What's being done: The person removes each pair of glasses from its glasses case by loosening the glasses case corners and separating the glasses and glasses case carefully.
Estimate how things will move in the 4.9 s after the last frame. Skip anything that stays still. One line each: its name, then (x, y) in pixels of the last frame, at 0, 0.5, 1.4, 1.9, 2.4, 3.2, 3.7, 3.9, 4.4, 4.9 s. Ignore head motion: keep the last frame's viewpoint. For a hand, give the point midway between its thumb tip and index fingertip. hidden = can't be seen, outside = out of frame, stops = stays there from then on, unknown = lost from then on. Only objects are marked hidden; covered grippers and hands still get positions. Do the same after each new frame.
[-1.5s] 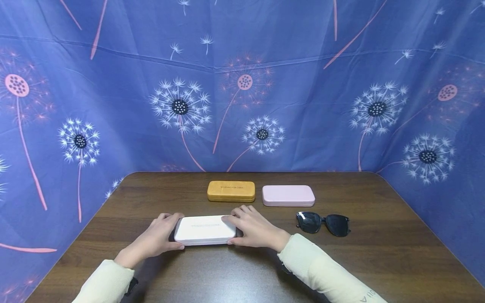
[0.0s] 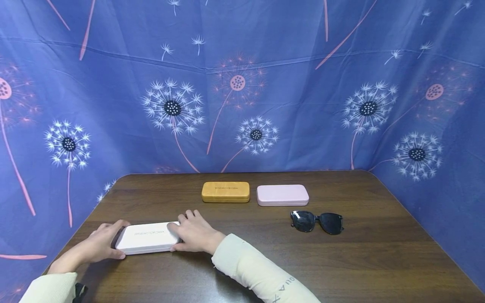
left hand: (129, 244) (129, 244) (173, 218) (195, 206) (208, 197) (210, 192) stops
right hand: (172, 241) (173, 242) (208, 215) (237, 198) (247, 192) stops

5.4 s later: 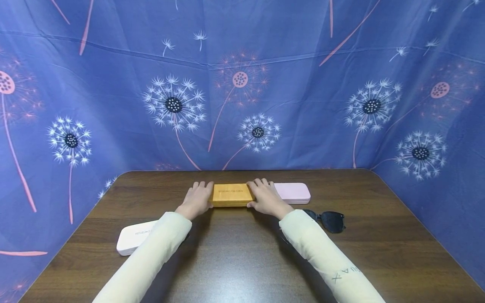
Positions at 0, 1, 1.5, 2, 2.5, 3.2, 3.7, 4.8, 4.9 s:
orange glasses case: (231, 194) (238, 215) (242, 223) (245, 227) stops
left hand: (216, 195) (220, 217) (224, 226) (227, 229) stops
right hand: (251, 196) (260, 216) (265, 224) (268, 228) stops

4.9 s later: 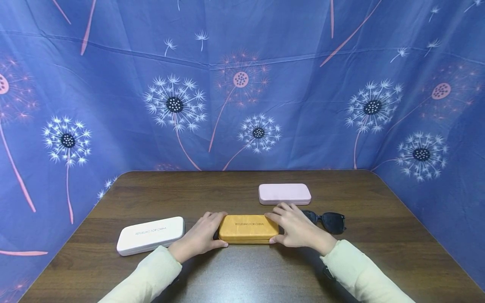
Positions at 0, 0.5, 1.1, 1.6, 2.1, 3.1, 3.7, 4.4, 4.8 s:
right hand: (272, 230) (270, 230) (271, 226) (272, 224) (271, 215) (270, 205) (264, 212) (255, 231) (252, 233)

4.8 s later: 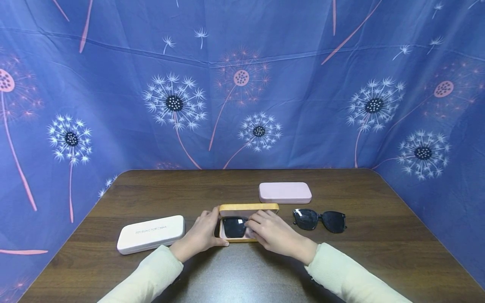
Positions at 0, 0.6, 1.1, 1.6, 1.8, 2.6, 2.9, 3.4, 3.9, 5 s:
black sunglasses: (247, 226) (246, 227) (246, 227) (246, 227) (246, 227) (246, 227) (246, 227) (245, 226) (247, 226) (269, 229)
right hand: (252, 232) (252, 230) (251, 231) (251, 229) (250, 228) (250, 230) (250, 229) (249, 228) (251, 226) (274, 226)

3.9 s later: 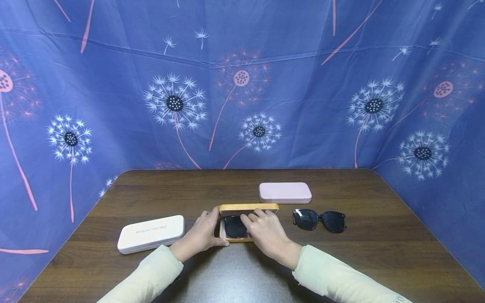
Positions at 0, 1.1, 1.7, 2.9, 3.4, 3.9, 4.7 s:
black sunglasses: (248, 226) (270, 229) (289, 229) (308, 234) (310, 237) (310, 237) (302, 239)
right hand: (251, 226) (274, 226) (294, 225) (315, 229) (317, 233) (317, 234) (304, 221)

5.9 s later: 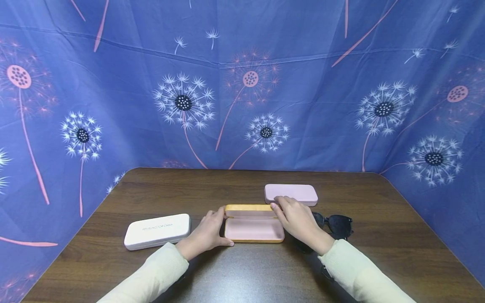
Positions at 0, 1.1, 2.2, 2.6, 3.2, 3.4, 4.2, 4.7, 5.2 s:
right hand: (277, 206) (274, 207) (273, 215) (274, 218) (275, 224) (274, 224) (274, 228) (273, 235) (273, 237)

